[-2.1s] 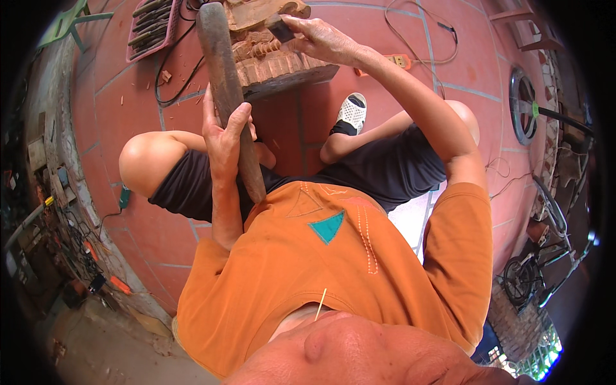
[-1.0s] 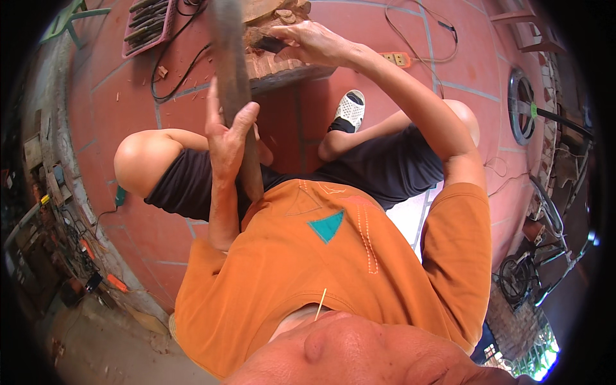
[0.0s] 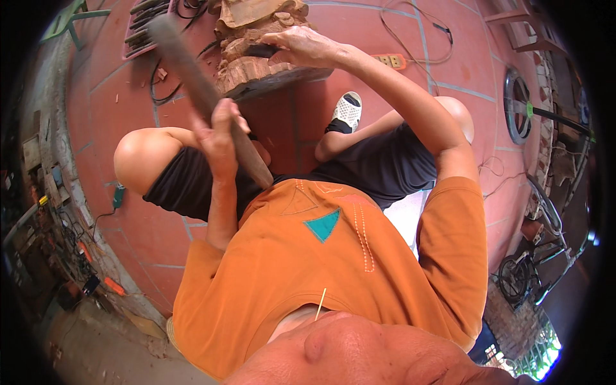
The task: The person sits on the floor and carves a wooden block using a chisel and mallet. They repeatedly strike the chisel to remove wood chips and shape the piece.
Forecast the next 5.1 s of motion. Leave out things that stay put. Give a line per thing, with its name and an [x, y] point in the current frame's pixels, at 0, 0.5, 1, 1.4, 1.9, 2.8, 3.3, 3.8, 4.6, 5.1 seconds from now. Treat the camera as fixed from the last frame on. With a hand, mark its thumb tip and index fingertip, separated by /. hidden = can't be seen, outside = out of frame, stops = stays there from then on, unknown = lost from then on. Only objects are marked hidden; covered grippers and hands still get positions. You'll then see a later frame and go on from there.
long wooden mallet: [210, 104] [242, 102] [229, 101] [212, 99] [241, 104] [227, 104] [239, 102] [240, 101] [223, 26] [293, 19]
dark-handled chisel: [260, 50] [265, 51] [282, 40] [270, 48] [263, 53] [286, 41] [271, 57] [283, 49] [353, 50] [351, 52]
left hand: [232, 99]/[205, 78] [251, 103]/[234, 79] [245, 102]/[225, 77] [235, 101]/[208, 77] [250, 104]/[231, 81] [242, 102]/[224, 81] [254, 106]/[225, 78] [256, 105]/[231, 78] [275, 22]/outside [300, 40]/outside
right hand: [271, 61]/[261, 42] [272, 60]/[260, 40] [291, 52]/[277, 31] [277, 57]/[264, 38] [277, 60]/[265, 43] [286, 56]/[283, 38] [280, 71]/[264, 46] [288, 63]/[275, 40] [348, 48]/[357, 41] [336, 52]/[347, 42]

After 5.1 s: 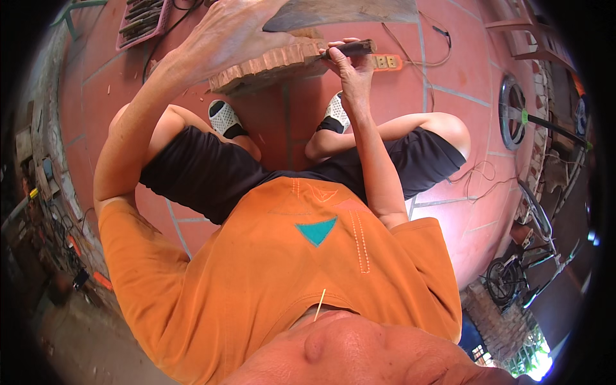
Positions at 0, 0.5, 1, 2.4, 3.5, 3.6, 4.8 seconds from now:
long wooden mallet: [289, 14] [294, 20] [319, 24] [301, 11] [320, 20] [315, 24] [304, 20]
dark-handled chisel: [346, 50] [347, 50] [344, 49] [341, 50] [335, 47] [335, 47] [327, 41]
left hand: [295, 36]/outside [297, 39]/outside [326, 46]/outside [301, 31]/outside [321, 46]/outside [318, 46]/[343, 0] [310, 36]/outside
right hand: [331, 50]/[344, 40] [334, 49]/[345, 39] [329, 49]/[342, 39] [333, 45]/[342, 38] [318, 47]/[330, 37] [318, 46]/[330, 38] [319, 33]/[330, 25]

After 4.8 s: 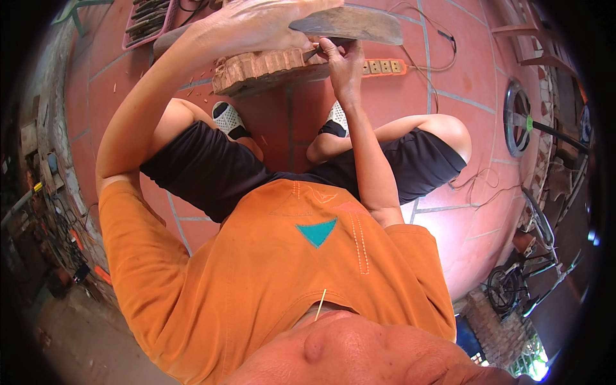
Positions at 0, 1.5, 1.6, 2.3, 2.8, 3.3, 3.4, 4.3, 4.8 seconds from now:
long wooden mallet: [303, 25] [301, 17] [310, 10] [282, 8] [264, 8] [261, 10] [263, 9] [317, 28] [326, 30]
dark-handled chisel: [329, 45] [328, 40] [331, 38] [336, 47] [334, 51] [345, 54] stops
left hand: [308, 42]/[327, 0] [307, 34]/outside [316, 31]/outside [284, 33]/outside [269, 29]/outside [267, 27]/outside [268, 27]/outside [323, 57]/[350, 2] [325, 56]/[357, 9]
right hand: [321, 38]/[332, 30] [317, 36]/[328, 31] [318, 37]/[329, 32] [324, 46]/[330, 41] [319, 53]/[329, 41] [333, 54]/[343, 43] [331, 53]/[342, 42] [324, 55]/[338, 46] [321, 54]/[334, 45]

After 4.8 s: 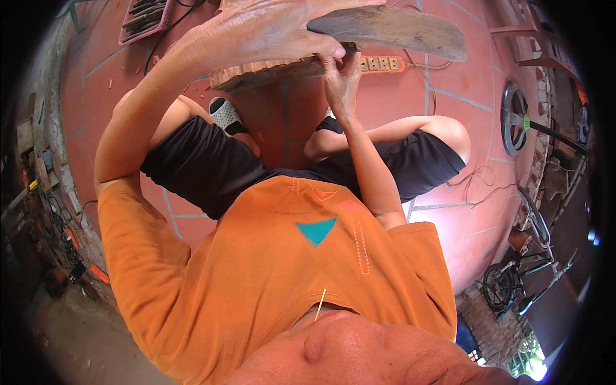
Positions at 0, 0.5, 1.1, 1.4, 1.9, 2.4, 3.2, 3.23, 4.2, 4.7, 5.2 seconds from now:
long wooden mallet: [329, 24] [299, 13] [307, 11] [297, 25] [294, 15] [272, 2] [305, 3] [306, 3] [286, 11] [311, 0] outside
dark-handled chisel: [345, 49] [344, 55] [338, 45] [334, 46] [338, 43] [344, 47] [333, 35] [333, 35] [338, 43] [331, 28] [326, 26]
left hand: [327, 51]/[361, 5] [313, 40]/outside [323, 40]/outside [305, 47]/outside [296, 34]/outside [273, 17]/outside [319, 30]/outside [320, 30]/outside [292, 29]/outside [312, 13]/outside [309, 18]/outside
right hand: [321, 50]/[334, 41] [326, 52]/[337, 46] [320, 45]/[335, 37] [320, 43]/[333, 35] [322, 43]/[333, 36] [330, 45]/[345, 37] [316, 35]/[330, 28] [316, 35]/[330, 28] [322, 41]/[337, 34] [317, 27]/[330, 24] [312, 26]/[326, 24]

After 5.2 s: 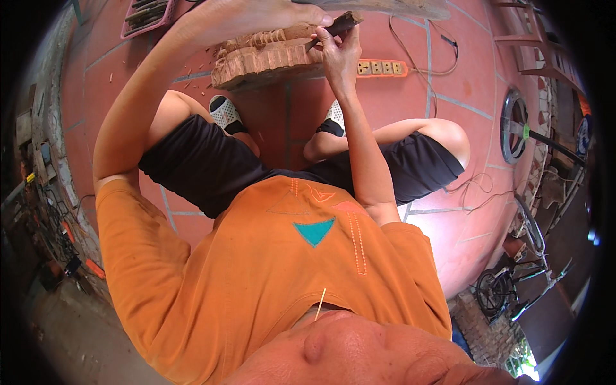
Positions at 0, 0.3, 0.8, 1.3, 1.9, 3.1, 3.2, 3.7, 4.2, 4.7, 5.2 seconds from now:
long wooden mallet: [322, 4] [298, 3] [212, 43] [239, 81] [237, 84] [222, 86] [227, 84] [228, 84] [245, 88] [241, 89] [231, 89]
dark-handled chisel: [333, 29] [337, 30] [339, 15] [286, 20] [276, 26] [294, 19] [289, 21] [284, 27] [279, 40] [275, 40] [269, 41]
left hand: [318, 22]/outside [308, 24]/outside outside [257, 90]/[249, 81] [255, 88]/[246, 80] [240, 86]/[232, 81] [246, 87]/[237, 82] [248, 90]/[236, 81] [262, 94]/[248, 84] [257, 94]/[244, 82] [250, 90]/[243, 86]
right hand: [319, 29]/[333, 27] [326, 29]/[336, 26] [330, 14]/[337, 6] [287, 34]/[285, 11] [282, 41]/[274, 18] [307, 33]/[287, 4] [307, 35]/[288, 4] [289, 45]/[279, 14] [285, 50]/[271, 24] [284, 51]/[271, 27] [280, 52]/[268, 30]

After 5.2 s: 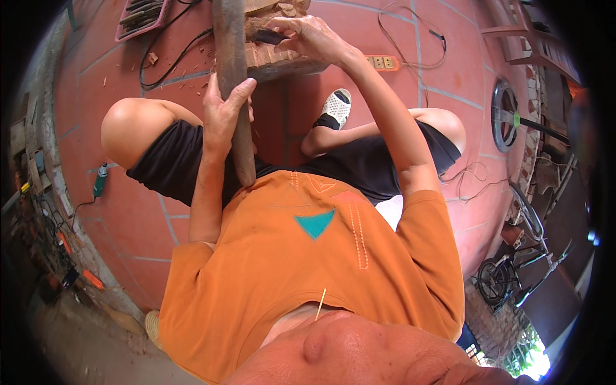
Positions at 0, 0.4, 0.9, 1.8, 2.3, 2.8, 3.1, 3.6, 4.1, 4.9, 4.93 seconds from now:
long wooden mallet: [233, 82] [243, 89] [248, 93] [220, 88] [233, 84] [230, 86] [233, 85] [204, 87] [204, 91] [226, 96] [223, 98]
dark-handled chisel: [268, 37] [272, 34] [276, 33] [335, 12] [292, 27] [283, 32] [277, 35] [275, 37] [270, 41] [298, 29] [304, 31]
left hand: [252, 81]/[245, 79] [253, 84]/[246, 81] [258, 90]/[252, 89] [239, 88]/[232, 87] [251, 88]/[243, 86] [248, 89]/[241, 86] [251, 89]/[243, 87] [234, 89]/[230, 87] [228, 88]/[223, 84] [242, 94]/[238, 96] [239, 95]/[235, 98]
right hand: [279, 47]/[266, 27] [282, 43]/[269, 22] [282, 45]/[270, 22] [326, 22]/[327, 2] [291, 42]/[285, 21] [288, 46]/[277, 24] [282, 48]/[269, 23] [281, 51]/[267, 27] [281, 51]/[269, 32] [299, 45]/[287, 26] [303, 45]/[291, 26]

